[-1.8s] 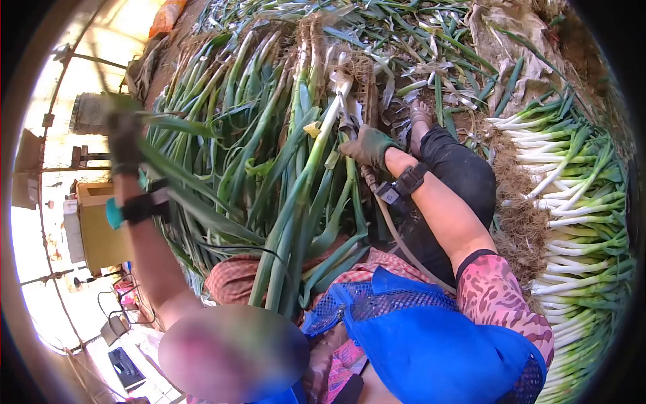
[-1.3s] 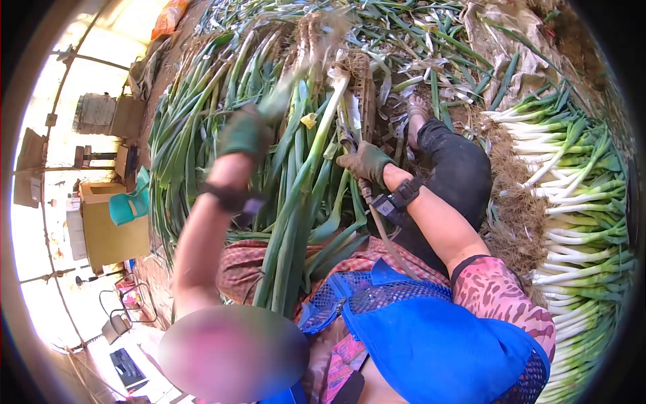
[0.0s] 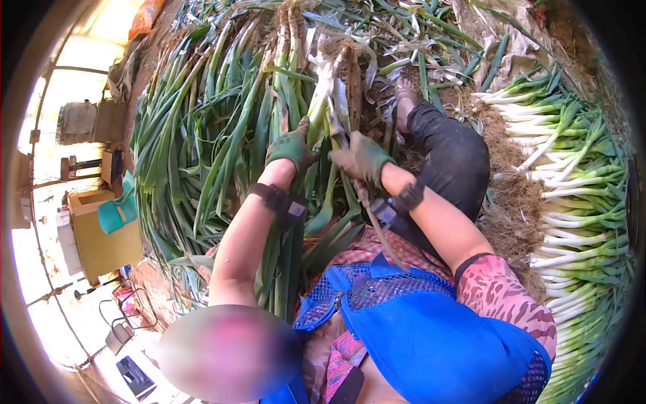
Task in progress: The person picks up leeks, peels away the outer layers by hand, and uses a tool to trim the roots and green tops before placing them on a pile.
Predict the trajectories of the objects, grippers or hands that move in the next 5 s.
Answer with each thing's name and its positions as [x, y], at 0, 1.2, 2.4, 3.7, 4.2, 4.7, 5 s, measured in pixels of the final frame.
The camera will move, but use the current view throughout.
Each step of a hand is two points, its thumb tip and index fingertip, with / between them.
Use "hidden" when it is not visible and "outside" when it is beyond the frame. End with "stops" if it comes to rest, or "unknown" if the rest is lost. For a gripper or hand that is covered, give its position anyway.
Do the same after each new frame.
metal air gun with hose: [339, 135] [327, 111] [316, 104] [336, 157] [332, 165] [325, 126] [326, 112]
long leek: [301, 146] [282, 143] [282, 143] hidden hidden hidden hidden
long leek: hidden [269, 88] [274, 92] [288, 133] [285, 138] stops
left hand: [316, 157]/[304, 119] [279, 109]/[276, 107] [292, 92]/[287, 86] [298, 138]/[287, 139] [296, 139]/[286, 144] [296, 139]/[288, 125] [297, 139]/[284, 120]
right hand: [334, 148]/[351, 146] [322, 129]/[342, 119] [311, 124]/[335, 113] [337, 187]/[349, 171] [331, 193]/[347, 176] [322, 145]/[340, 149] [320, 124]/[337, 130]

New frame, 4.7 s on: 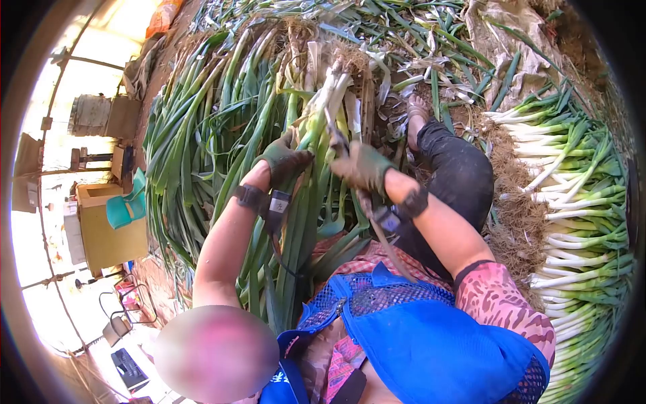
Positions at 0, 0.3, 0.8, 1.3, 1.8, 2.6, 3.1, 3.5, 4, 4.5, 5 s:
metal air gun with hose: [338, 143] [339, 129] [340, 101] [335, 120] [331, 107] [335, 110] [340, 186] [343, 188] [346, 130] [347, 112] [331, 120]
long leek: hidden hidden hidden hidden [279, 124] [110, 69] [295, 153] [302, 152] [305, 151] stops
left hand: [309, 154]/[301, 139] [310, 154]/[298, 134] [314, 157]/[312, 159] [289, 130]/[283, 130] [296, 119]/[287, 114] [126, 70]/[126, 49] [308, 158]/[291, 143] [311, 160]/[293, 143] [312, 159]/[301, 138] [309, 163]/[300, 149] [274, 118]/[276, 125]
right hand: [335, 162]/[351, 166] [333, 141]/[349, 147] [330, 116]/[347, 118] [332, 140]/[353, 128] [329, 130]/[348, 116] [328, 131]/[347, 130] [343, 211]/[358, 194] [345, 216]/[359, 200] [335, 150]/[353, 150] [336, 125]/[355, 129] [330, 140]/[350, 137]

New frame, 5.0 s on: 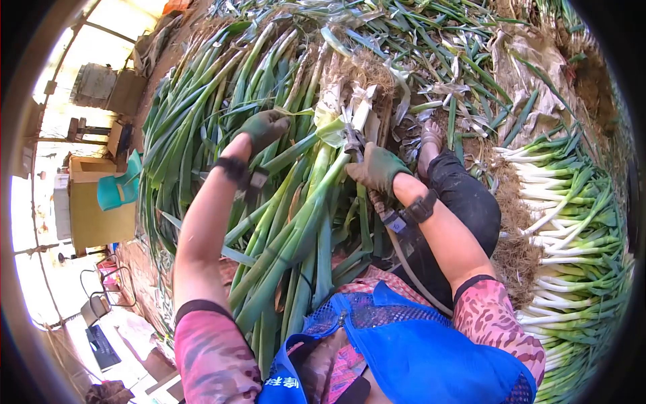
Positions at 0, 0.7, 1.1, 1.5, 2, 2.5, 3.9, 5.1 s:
metal air gun with hose: [353, 142] [353, 132] [367, 126] [367, 122] [366, 121] [360, 161] [344, 145] [330, 199]
long leek: hidden [305, 131] [296, 131] [281, 141] [280, 118] [314, 145] [309, 156] [295, 163]
left hand: [292, 130]/[292, 136] [327, 125]/[312, 116] [314, 137]/[307, 132] [283, 153]/[285, 144] [293, 113]/[289, 121] [321, 145]/[318, 148] [318, 161]/[302, 152] [307, 169]/[292, 150]
right hand: [350, 165]/[370, 163] [347, 156]/[371, 146] [359, 152]/[383, 139] [358, 150]/[383, 136] [358, 153]/[381, 136] [350, 191]/[357, 188] [335, 169]/[355, 165] [332, 225]/[349, 211]

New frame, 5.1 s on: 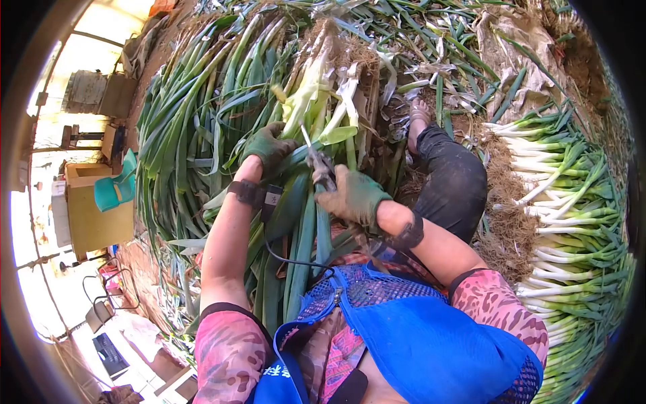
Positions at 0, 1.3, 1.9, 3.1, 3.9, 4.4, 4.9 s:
metal air gun with hose: [320, 169] [350, 84] [347, 109] [355, 97] [349, 146] [344, 103] [342, 70]
long leek: hidden hidden [283, 135] [287, 120] [307, 118] [323, 127] [338, 123]
left hand: [297, 144]/[282, 128] [297, 137]/[294, 141] [295, 134]/[287, 133] [298, 111]/[297, 111] [316, 124]/[314, 122] [336, 126]/[323, 113] [345, 131]/[331, 124]
right hand: [323, 192]/[339, 180] [341, 98]/[357, 97] [345, 133]/[364, 120] [352, 118]/[370, 105] [347, 168]/[359, 163] [339, 124]/[356, 127] [341, 89]/[355, 90]

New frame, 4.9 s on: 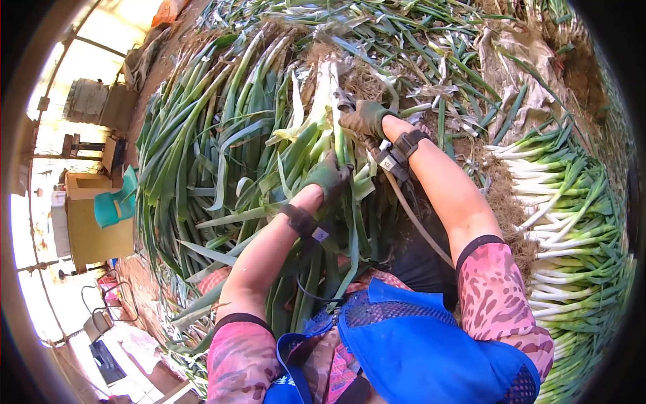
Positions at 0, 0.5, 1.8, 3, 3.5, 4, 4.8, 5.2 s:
metal air gun with hose: [345, 101] [333, 132] hidden hidden hidden hidden hidden hidden
bunch of peeled leeks: hidden hidden hidden [344, 150] [331, 146] [305, 287] [236, 256] [326, 266]
left hand: [348, 167]/[333, 158] [301, 142]/[299, 142] [300, 127]/[297, 124] [316, 131]/[307, 127] [312, 139]/[307, 117] [230, 199]/[265, 171] [312, 212]/[265, 124] [400, 277]/[399, 203]
right hand: [344, 122]/[358, 122] [338, 153]/[353, 144] [369, 164]/[363, 165] [367, 122]/[360, 115] [335, 131]/[326, 121] [304, 319]/[271, 258] [311, 324]/[319, 213] [442, 106]/outside

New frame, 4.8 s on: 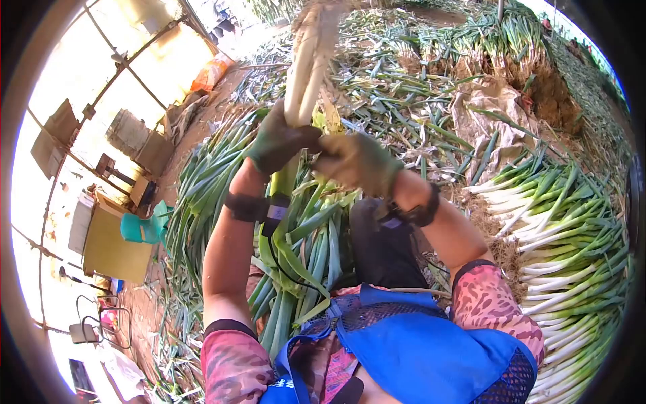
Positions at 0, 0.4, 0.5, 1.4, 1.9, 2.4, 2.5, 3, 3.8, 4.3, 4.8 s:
bunch of peeled leeks: [288, 157] [332, 151] [335, 155] [344, 157] [339, 174] [323, 158] [297, 136] [190, 80] [395, 157] [556, 111] [573, 261]
strips of outer leek leaves: hidden hidden [378, 139] [421, 148] [423, 147] [453, 144] [453, 181] [444, 244] hidden hidden hidden
left hand: [318, 131]/[308, 111] [350, 157]/[348, 139] [353, 160]/[352, 144] [360, 148]/[350, 132] [369, 164]/[362, 150] [342, 148]/[330, 134] [317, 119]/[302, 107] [118, 26]/[109, 22] [364, 185]/[362, 154] [483, 59]/[485, 21] [321, 207]/[310, 196]
right hand: [315, 164]/[321, 140] [349, 102]/[341, 76] [361, 88]/[357, 71] [409, 76]/[407, 69] [413, 106]/[412, 97] [510, 105]/[514, 94] [497, 156]/[506, 145] [443, 185]/[449, 170] [377, 155]/[374, 151] [580, 138]/[584, 135] [560, 256]/[559, 265]

